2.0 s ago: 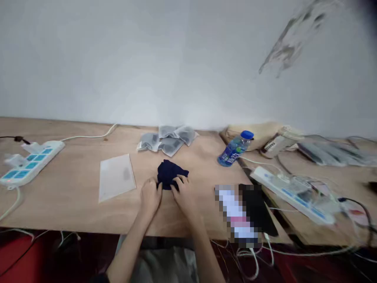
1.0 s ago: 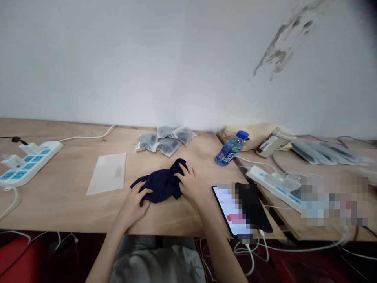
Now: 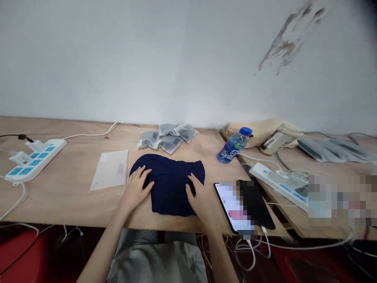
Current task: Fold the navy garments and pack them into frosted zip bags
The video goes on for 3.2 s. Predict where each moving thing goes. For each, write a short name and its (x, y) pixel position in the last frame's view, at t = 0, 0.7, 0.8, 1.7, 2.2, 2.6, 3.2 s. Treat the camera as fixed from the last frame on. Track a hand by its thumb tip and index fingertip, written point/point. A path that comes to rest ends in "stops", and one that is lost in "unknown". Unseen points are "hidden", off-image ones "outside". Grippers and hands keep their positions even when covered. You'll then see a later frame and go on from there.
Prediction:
navy garment: (169, 184) (170, 184) (170, 183) (180, 169) stops
frosted zip bag with label: (170, 143) (170, 143) (170, 143) (169, 141) (161, 174) (161, 180) (160, 185)
left hand: (151, 180)/(151, 169) (164, 187)/(157, 166) (164, 189)/(156, 166) (154, 167)/(154, 165) (137, 156)/(145, 157) (150, 164)/(148, 159) (148, 164)/(147, 164)
right hand: (189, 184)/(188, 175) (183, 176)/(186, 166) (181, 176)/(187, 165) (171, 145)/(169, 146) (186, 158)/(185, 157) (162, 159)/(160, 156) (147, 159)/(148, 161)

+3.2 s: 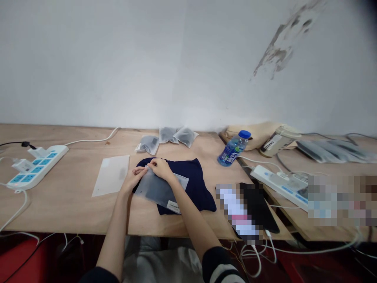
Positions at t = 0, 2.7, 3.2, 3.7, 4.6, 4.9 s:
frosted zip bag with label: (161, 190) (164, 196) (165, 196) (165, 196) (162, 198) (160, 199)
right hand: (148, 164)/(149, 166) (187, 183)/(187, 188) (189, 184)/(190, 189) (189, 182)/(190, 186) (169, 184)/(168, 182) (168, 191)/(168, 190)

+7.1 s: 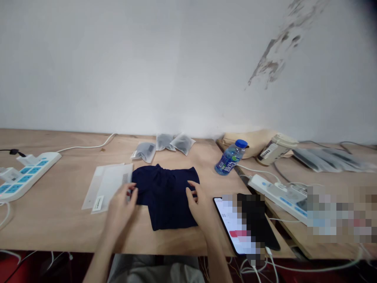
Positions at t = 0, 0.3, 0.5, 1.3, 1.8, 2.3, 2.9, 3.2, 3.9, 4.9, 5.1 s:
navy garment: (158, 183) (162, 189) (162, 189) (177, 200) (176, 200) (167, 201) (167, 202) (168, 200) (165, 200) (164, 198) (162, 196)
left hand: (134, 189)/(133, 183) (157, 195)/(158, 177) (154, 190)/(155, 181) (164, 211)/(163, 190) (154, 184)/(152, 184) (130, 176)/(128, 175) (124, 217)/(132, 211) (127, 206)/(130, 202) (139, 160)/(138, 160) (154, 186)/(144, 170) (150, 186)/(144, 170)
right hand: (188, 188)/(187, 181) (181, 202)/(171, 184) (179, 194)/(171, 188) (192, 205)/(200, 197) (210, 212)/(208, 208) (215, 186)/(215, 182) (201, 221)/(192, 216) (204, 209)/(199, 204) (197, 169)/(196, 173) (176, 182)/(179, 173) (174, 182)/(178, 171)

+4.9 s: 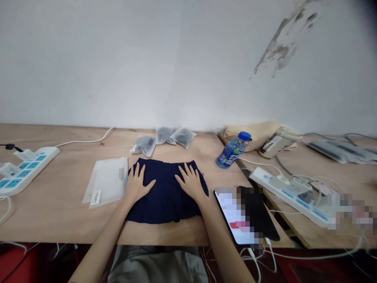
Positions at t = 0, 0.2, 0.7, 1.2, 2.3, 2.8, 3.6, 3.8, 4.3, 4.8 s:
frosted zip bag with label: (109, 182) (109, 182) (106, 177) (108, 175) (104, 175) stops
frosted zip bag with label: (144, 145) (144, 145) (144, 145) (144, 145) (144, 145) (144, 145) (145, 144) (144, 144) (149, 154) (149, 193)
left hand: (154, 180)/(144, 164) (150, 180)/(144, 164) (136, 181)/(139, 167) (121, 189)/(122, 177) (154, 173)/(152, 163) (149, 168)/(148, 161) (148, 154)/(147, 157) (148, 148)/(147, 153) (149, 168)/(148, 171) (155, 221)/(153, 225)
right hand: (177, 175)/(180, 166) (175, 175)/(179, 165) (175, 174)/(179, 164) (176, 174)/(178, 164) (175, 173)/(177, 164) (180, 169)/(182, 162) (181, 170)/(182, 163) (181, 171)/(182, 163) (182, 168)/(181, 162) (169, 167)/(169, 172)

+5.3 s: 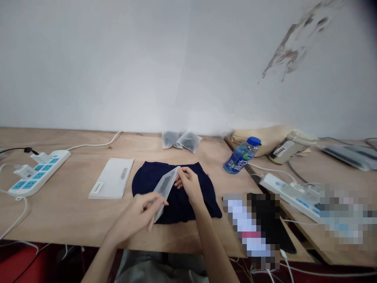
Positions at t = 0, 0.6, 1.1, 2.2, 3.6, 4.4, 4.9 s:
frosted zip bag with label: (164, 193) (164, 206) (162, 199) (161, 202) (121, 186) (107, 187) (106, 186)
navy garment: hidden hidden hidden (164, 205) (185, 188) (185, 184) (168, 194)
left hand: (162, 202)/(167, 207) (172, 171)/(172, 175) (165, 170)/(165, 173) (165, 169)/(166, 173) (128, 159)/(130, 158) (121, 204)/(131, 195) (153, 198)/(149, 188)
right hand: (176, 167)/(177, 172) (176, 176)/(176, 181) (179, 218)/(181, 228) (166, 192)/(166, 193) (198, 185)/(196, 182) (186, 189)/(184, 183) (185, 187)/(189, 177)

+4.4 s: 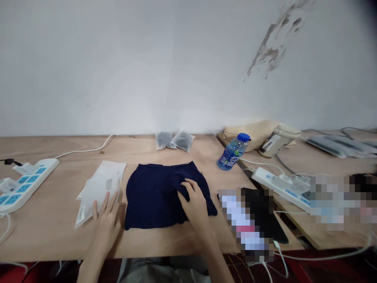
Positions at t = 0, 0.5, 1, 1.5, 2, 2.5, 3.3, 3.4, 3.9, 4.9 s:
navy garment: (180, 185) (164, 196) (160, 198) (170, 197) (167, 198) (164, 199) (162, 201) (162, 201) (168, 199) (174, 198)
left hand: (116, 211)/(127, 200) (148, 202)/(144, 192) (151, 210)/(144, 197) (138, 198)/(137, 188) (140, 159)/(140, 155) (153, 240)/(156, 232) (142, 238)/(144, 232) (147, 242)/(147, 231) (133, 227)/(137, 221) (159, 188)/(162, 178)
right hand: (182, 190)/(179, 183) (180, 188)/(184, 177) (172, 182)/(169, 179) (199, 171)/(205, 174) (201, 167)/(203, 167) (206, 206)/(194, 197) (202, 188)/(199, 185) (202, 185)/(200, 182) (212, 176)/(210, 172) (187, 173)/(185, 168)

